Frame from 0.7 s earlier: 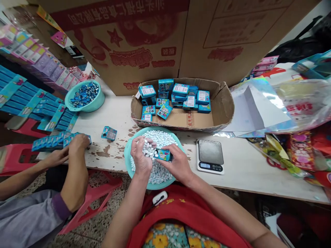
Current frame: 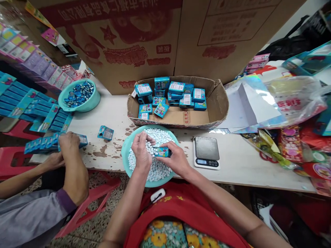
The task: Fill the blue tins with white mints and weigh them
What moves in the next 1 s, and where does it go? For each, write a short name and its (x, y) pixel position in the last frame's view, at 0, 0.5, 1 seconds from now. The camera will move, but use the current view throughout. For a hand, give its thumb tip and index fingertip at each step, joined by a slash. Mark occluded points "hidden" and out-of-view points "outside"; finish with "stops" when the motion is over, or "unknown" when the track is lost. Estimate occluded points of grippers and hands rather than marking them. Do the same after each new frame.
right hand: (157, 159)/(160, 150) (157, 157)/(160, 148) (162, 156)/(166, 145)

